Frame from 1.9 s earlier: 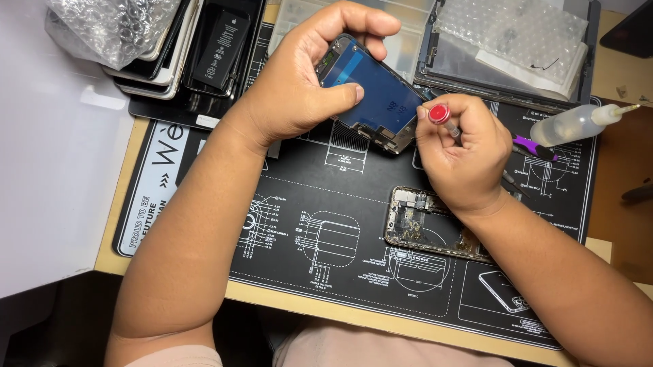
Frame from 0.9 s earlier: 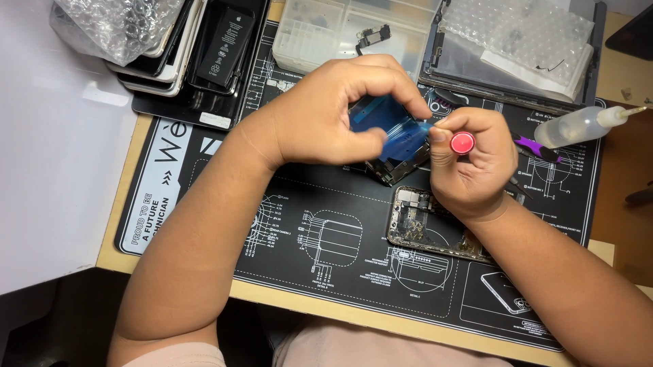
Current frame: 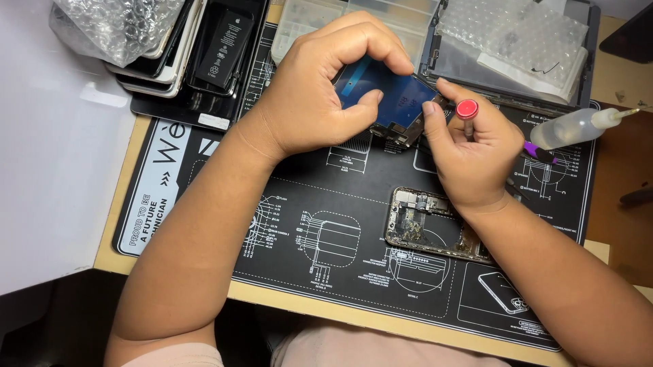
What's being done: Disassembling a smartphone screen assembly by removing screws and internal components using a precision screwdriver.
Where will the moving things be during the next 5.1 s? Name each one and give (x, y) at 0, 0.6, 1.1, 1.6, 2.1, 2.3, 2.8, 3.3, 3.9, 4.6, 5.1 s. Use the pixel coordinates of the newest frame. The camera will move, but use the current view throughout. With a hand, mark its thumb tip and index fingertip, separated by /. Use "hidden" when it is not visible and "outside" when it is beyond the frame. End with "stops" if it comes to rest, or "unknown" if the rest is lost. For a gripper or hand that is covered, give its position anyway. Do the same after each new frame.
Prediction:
smartphone screen assembly: (386, 100) (390, 99) (391, 108) (390, 105) (391, 107) (390, 107) (388, 107) (384, 112) (382, 123) (397, 130) (418, 108)
blue protective film: (386, 96) (390, 96) (382, 113) (387, 119) (384, 128) (381, 132) (380, 133) (364, 148) (353, 165) (370, 173) (361, 141)
red-capped precision screwdriver: (467, 116) (464, 116) (435, 155) (450, 168) (442, 190) (440, 193) (452, 195) (421, 219) (455, 191) (446, 162) (472, 150)
left hand: (368, 94)/(401, 71) (374, 94)/(409, 86) (359, 97)/(406, 81) (359, 102)/(405, 87) (366, 88)/(409, 78) (374, 71)/(410, 75) (362, 75)/(402, 83) (368, 64)/(357, 125) (365, 68)/(407, 95) (379, 84)/(427, 85) (390, 110)/(356, 99)
right hand: (430, 104)/(442, 86) (434, 102)/(437, 111) (414, 139)/(420, 137) (426, 145)/(431, 142) (419, 164)/(420, 166) (418, 170)/(421, 171) (429, 172)/(432, 176) (405, 197)/(407, 201) (437, 166)/(430, 141) (430, 128)/(426, 131) (454, 116)/(446, 118)

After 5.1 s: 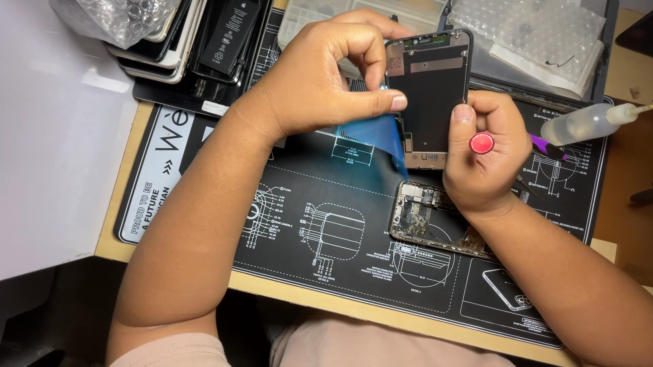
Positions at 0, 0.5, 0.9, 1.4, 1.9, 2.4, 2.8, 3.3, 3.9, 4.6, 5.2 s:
smartphone screen assembly: (428, 100) (435, 96) (452, 90) (452, 90) (455, 89) (451, 92) (435, 96) (429, 101) (425, 103) (370, 96) (341, 161)
blue protective film: (369, 133) (365, 106) (368, 83) (364, 84) (358, 77) (291, 36) (310, 59) (296, 83) hidden hidden hidden
red-capped precision screwdriver: (483, 144) (489, 141) (505, 138) (506, 136) (507, 137) (506, 140) (495, 144) (492, 147) (489, 151) (484, 100) (499, 147)
left hand: (400, 100)/(366, 88) (372, 94)/(381, 72) (387, 70)/(378, 61) (384, 67)/(380, 58) (379, 58)/(380, 47) (299, 9)/outside (305, 72)/(296, 76) (272, 99)/(252, 75) (350, 67)/(355, 37) (384, 47)/(388, 27) (364, 129)/(365, 111)
right hand: (465, 108)/(457, 110) (473, 105)/(464, 109) (488, 104)/(479, 110) (488, 103)/(478, 107) (489, 103)/(479, 104) (489, 105)/(479, 107) (474, 109)/(465, 109) (470, 111)/(461, 109) (463, 111)/(457, 107) (480, 102)/(490, 124) (527, 150)/(519, 165)

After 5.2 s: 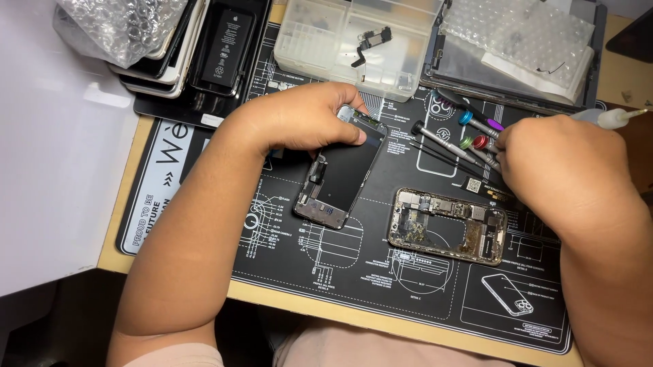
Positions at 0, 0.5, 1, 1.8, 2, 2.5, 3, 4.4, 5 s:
smartphone screen assembly: (341, 170) (337, 175) (336, 175) (327, 179) (324, 176) (323, 175) (327, 178) (346, 173) (347, 172)
blue-capped precision screwdriver: (490, 131) (490, 131) (482, 124) (439, 146) (428, 144) (430, 138) (463, 126) (486, 70) (480, 75)
left hand: (363, 138)/(364, 121) (358, 150)/(353, 125) (352, 150)/(351, 124) (334, 150)/(347, 131) (347, 157)/(343, 132) (339, 148)/(342, 140) (346, 152)/(355, 137) (395, 165)/(405, 155) (394, 164)/(398, 154)
right hand: (525, 156)/(517, 170) (502, 128)/(494, 127) (487, 130)/(501, 129) (429, 162)/(420, 144) (409, 164)/(394, 152) (404, 160)/(392, 153) (431, 151)/(427, 134) (443, 113)/(509, 48) (435, 116)/(497, 54)

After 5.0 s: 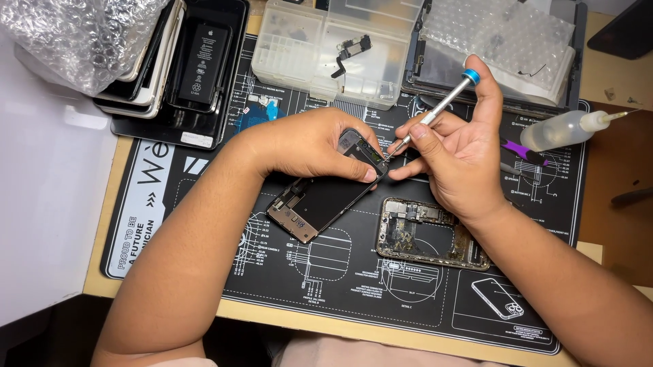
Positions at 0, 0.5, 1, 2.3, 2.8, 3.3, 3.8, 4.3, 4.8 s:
smartphone screen assembly: (328, 188) (327, 188) (326, 189) (326, 188) (326, 189) (326, 188) (331, 190) (338, 197) (342, 192)
blue-capped precision screwdriver: (432, 115) (433, 116) (435, 117) (435, 117) (435, 117) (435, 118) (452, 108) (444, 109) (460, 107)
left hand: (373, 178)/(379, 166) (374, 179)/(381, 165) (376, 181)/(381, 168) (376, 179)/(381, 164) (374, 179)/(381, 164) (374, 180)/(380, 166) (375, 184)/(379, 153) (380, 156)/(378, 149) (381, 133)/(375, 135)
right hand: (413, 128)/(471, 63) (411, 128)/(470, 64) (416, 124)/(463, 70) (425, 122)/(468, 66) (416, 124)/(471, 67) (422, 125)/(471, 66) (436, 112)/(500, 63) (425, 116)/(484, 72) (445, 110)/(514, 67)

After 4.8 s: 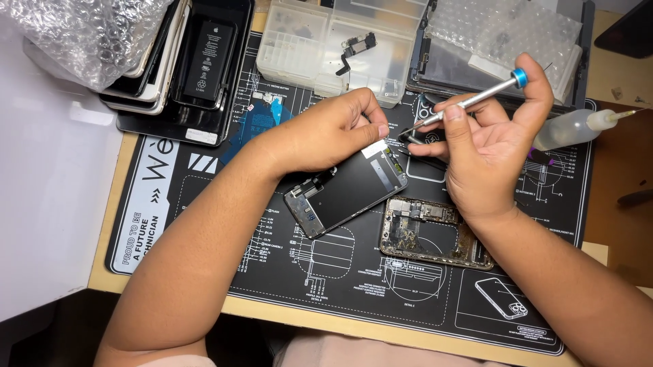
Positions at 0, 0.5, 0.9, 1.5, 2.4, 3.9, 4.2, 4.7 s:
smartphone screen assembly: (346, 189) (348, 189) (348, 189) (348, 190) (347, 185) (356, 177) stops
blue-capped precision screwdriver: (465, 104) (457, 106) (454, 107) (455, 108) (450, 105) (459, 100) stops
left hand: (385, 130)/(380, 132) (386, 131)/(378, 133) (385, 132)/(380, 134) (385, 132)/(379, 135) (389, 129)/(381, 131) (396, 120)/(390, 121) stops
right hand: (450, 106)/(520, 63) (441, 113)/(507, 63) (437, 113)/(501, 62) (434, 112)/(495, 67) (441, 109)/(490, 62) (443, 103)/(501, 57) stops

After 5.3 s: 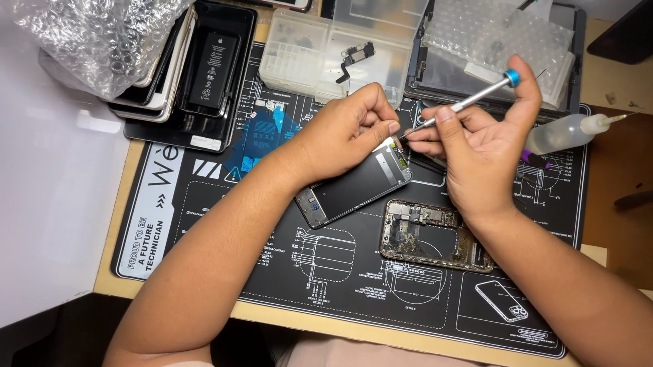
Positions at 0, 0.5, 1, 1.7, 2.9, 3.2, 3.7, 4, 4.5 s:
smartphone screen assembly: (353, 181) (356, 166) (363, 182) (359, 177) (363, 177) (363, 177) (366, 184) (364, 184) (368, 188)
blue-capped precision screwdriver: (460, 105) (486, 124) (486, 178) (473, 162) (469, 159) (469, 163) (490, 135) (496, 116) (490, 103)
left hand: (395, 126)/(388, 127) (390, 106)/(383, 105) (404, 133)/(401, 128) (354, 90)/(356, 90) (316, 131)/(320, 131) (353, 118)/(355, 125) (407, 157)/(403, 160) (406, 156)/(397, 163) (406, 149)/(406, 157)
right hand: (441, 108)/(507, 64) (459, 137)/(475, 128) (409, 209)/(468, 186) (421, 176)/(457, 175) (421, 162)/(450, 178) (425, 172)/(453, 176) (513, 122)/(481, 131) (528, 98)/(499, 99) (465, 101)/(562, 67)

